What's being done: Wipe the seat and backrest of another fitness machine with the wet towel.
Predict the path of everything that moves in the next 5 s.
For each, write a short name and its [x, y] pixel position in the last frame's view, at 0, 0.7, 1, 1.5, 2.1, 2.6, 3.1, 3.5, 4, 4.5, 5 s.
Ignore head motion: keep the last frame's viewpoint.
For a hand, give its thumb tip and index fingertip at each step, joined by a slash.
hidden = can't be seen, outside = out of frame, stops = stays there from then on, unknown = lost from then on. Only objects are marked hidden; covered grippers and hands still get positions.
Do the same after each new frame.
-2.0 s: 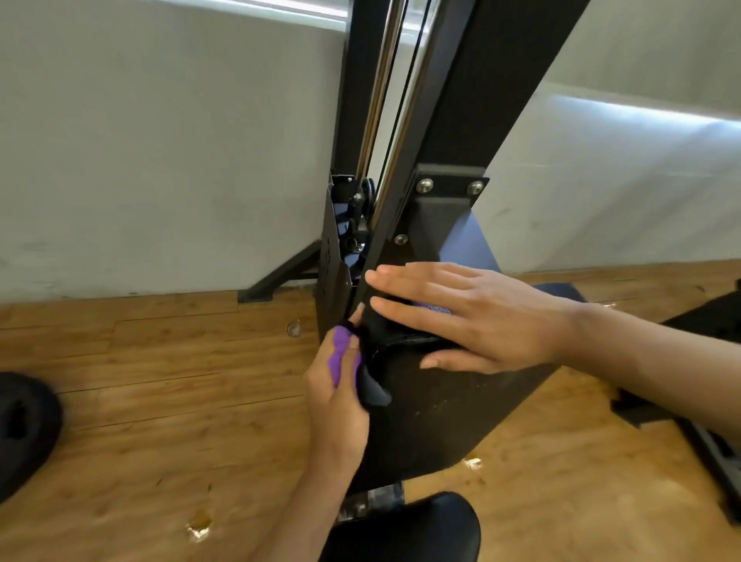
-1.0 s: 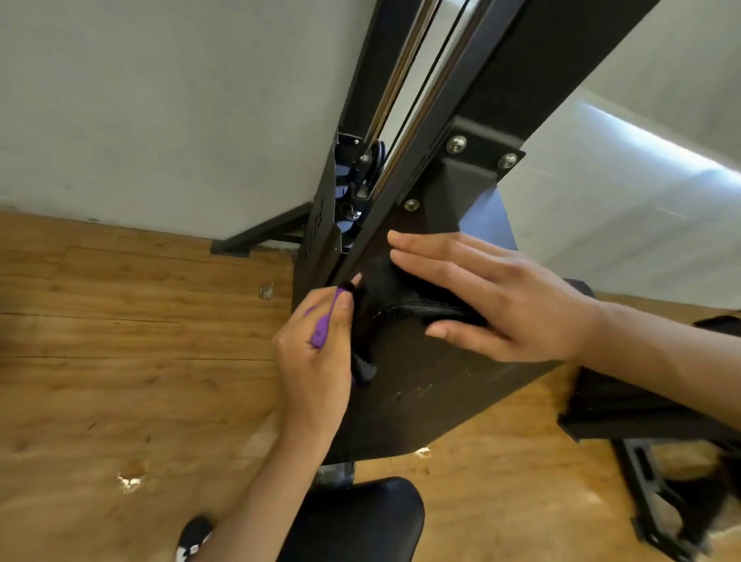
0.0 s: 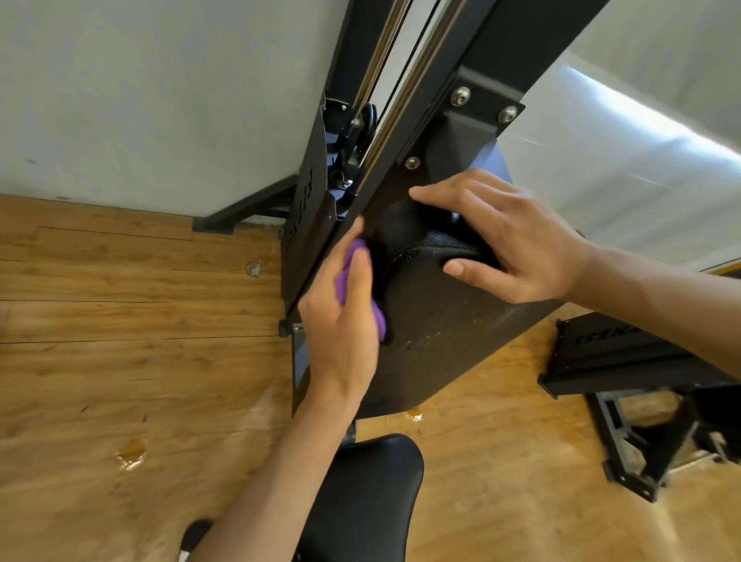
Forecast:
purple and black towel: [360, 285] [370, 282] [346, 331] [347, 317] [326, 339] [301, 388] [332, 293] [338, 288] [293, 373] [309, 369] [289, 391]
left hand: [357, 246]/[363, 220] [372, 232]/[382, 227] [337, 275]/[358, 267] [345, 277]/[349, 256] [326, 314]/[339, 300] [304, 369]/[314, 357] [334, 283]/[340, 254] [349, 285]/[348, 261] [299, 375]/[307, 365] [317, 368]/[321, 348] [290, 385]/[300, 385]
right hand: [439, 253]/[418, 187] [437, 260]/[408, 192] [433, 266]/[406, 196] [436, 268]/[410, 199] [438, 263]/[409, 191] [445, 267]/[416, 196] [435, 268]/[406, 195] [429, 271]/[405, 201] [426, 273]/[404, 199] [434, 267]/[411, 196] [435, 269]/[414, 194]

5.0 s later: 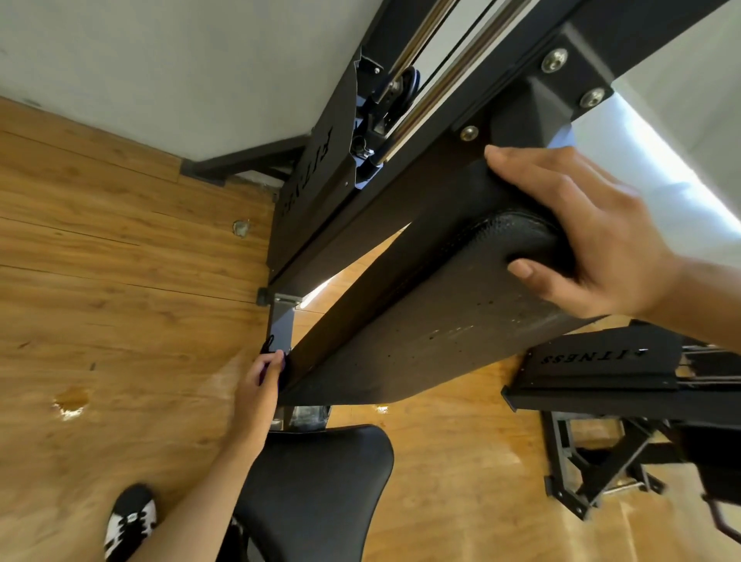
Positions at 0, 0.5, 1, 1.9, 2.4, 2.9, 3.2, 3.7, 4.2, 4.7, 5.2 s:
purple and black towel: [272, 364] [252, 370] [278, 364] [397, 243] [347, 296] [342, 304] [294, 339] [272, 362] [464, 208] [279, 352] [465, 151]
left hand: [274, 358]/[284, 359] [260, 367]/[267, 358] [284, 369]/[290, 348] [420, 227]/[425, 231] [350, 283]/[361, 269] [362, 293]/[364, 272] [303, 330]/[311, 316] [274, 353]/[284, 349] [489, 186]/[482, 159] [288, 355]/[295, 333] [487, 137]/[488, 120]
right hand: [501, 249]/[496, 156] [488, 254]/[481, 160] [503, 250]/[492, 154] [501, 248]/[486, 157] [510, 239]/[491, 153] [509, 245]/[497, 154] [504, 243]/[496, 152] [502, 249]/[493, 154] [499, 249]/[491, 157] [501, 251]/[498, 153] [498, 255]/[481, 167]

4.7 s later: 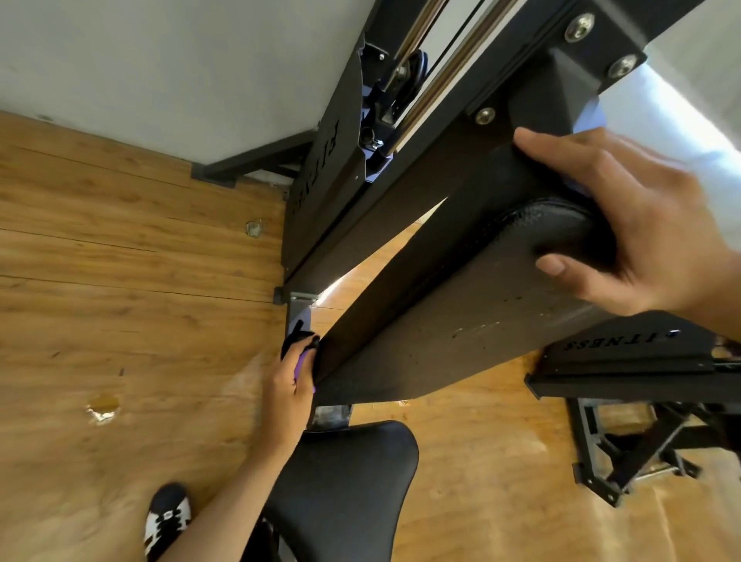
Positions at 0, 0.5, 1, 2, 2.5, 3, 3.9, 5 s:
purple and black towel: [300, 352] [488, 134] [293, 361] [460, 208] outside [645, 286] [626, 287] [697, 295]
left hand: [309, 355]/[315, 333] [514, 117]/[513, 98] [306, 360]/[306, 345] [491, 183]/[483, 148] outside [722, 270]/[697, 226] [642, 277]/[680, 241] [607, 253]/[660, 238]
right hand: [531, 241]/[524, 134] [529, 246]/[505, 151] [536, 233]/[521, 134] [555, 205]/[546, 108] outside [669, 257]/[669, 248] [661, 293]/[692, 301] [703, 287]/[717, 286]

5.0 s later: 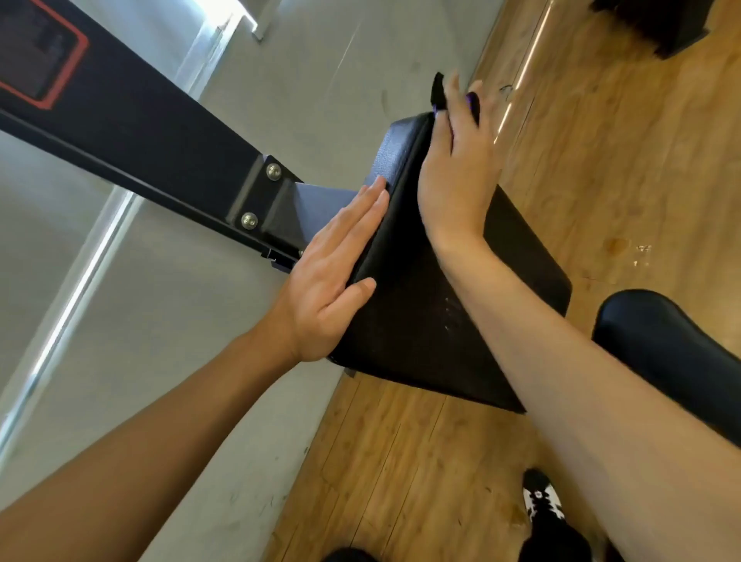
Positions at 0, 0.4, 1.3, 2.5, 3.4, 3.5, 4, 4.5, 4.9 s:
purple and black towel: [456, 107] [428, 166] [412, 277] [383, 359] [457, 112] [437, 165] [452, 136] [428, 185] [400, 342]
left hand: [371, 275]/[379, 196] [374, 270]/[380, 195] [370, 274]/[376, 203] [360, 275]/[374, 203] [362, 277]/[379, 198] [359, 281]/[374, 201] [360, 277]/[375, 196] [362, 276]/[381, 199] [378, 292]/[383, 194]
right hand: [445, 114]/[455, 78] [413, 178]/[432, 126] [380, 287]/[401, 239] [362, 352]/[377, 306] [443, 116]/[454, 75] [423, 173]/[443, 123] [433, 135]/[462, 82] [425, 177]/[463, 110] [385, 336]/[410, 283]

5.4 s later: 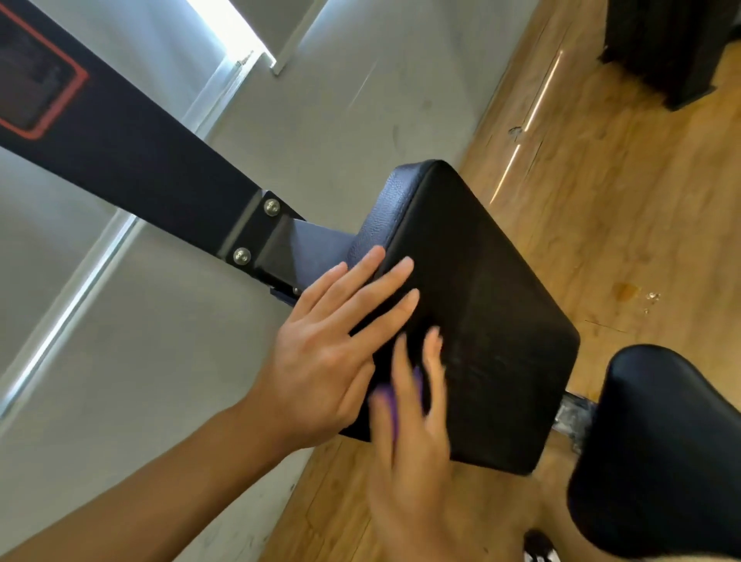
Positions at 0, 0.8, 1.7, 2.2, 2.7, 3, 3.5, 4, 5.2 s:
purple and black towel: [399, 394] [447, 291] [418, 371] [442, 302] [470, 217] [432, 364] [413, 431] [431, 359] [436, 398]
left hand: [374, 331]/[406, 287] [399, 342]/[412, 283] [395, 346]/[407, 287] [384, 348]/[403, 285] stops
right hand: [372, 388]/[400, 329] [435, 277]/[458, 236] [400, 362]/[428, 316] [430, 293]/[453, 255] [463, 213]/[486, 182] [411, 358]/[442, 310] [396, 418]/[416, 371] [418, 347]/[442, 309] [424, 382]/[442, 343]

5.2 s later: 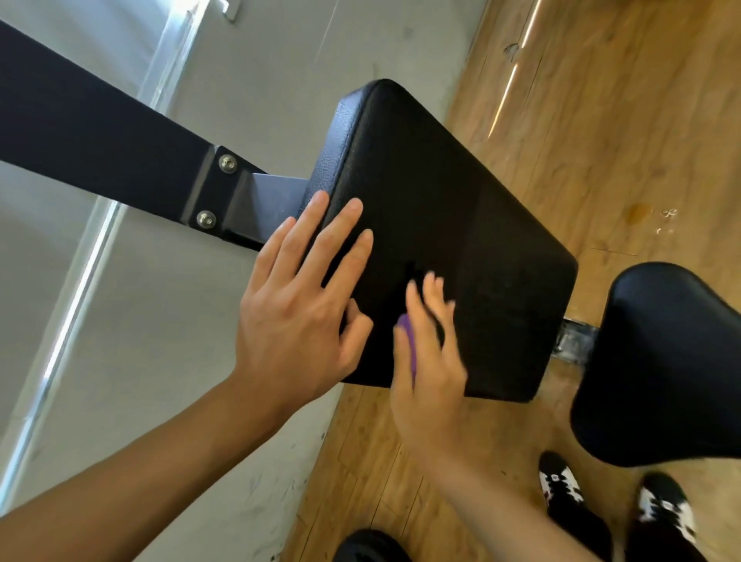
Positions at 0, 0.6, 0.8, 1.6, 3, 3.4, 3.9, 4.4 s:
purple and black towel: [411, 336] [460, 230] [457, 225] [466, 187] [462, 288] [456, 350] [476, 334] [481, 351]
left hand: [350, 291]/[356, 229] [353, 290]/[360, 226] [352, 292]/[357, 224] [417, 280]/[415, 204] [424, 281]/[415, 206] [424, 287]/[419, 213] [427, 290]/[423, 218] [432, 290]/[434, 214]
right hand: [399, 323]/[413, 282] [437, 234]/[494, 183] [454, 212]/[486, 171] [458, 179]/[481, 141] [456, 283]/[473, 243] [439, 355]/[449, 316] [461, 336]/[472, 299] [466, 354]/[480, 315]

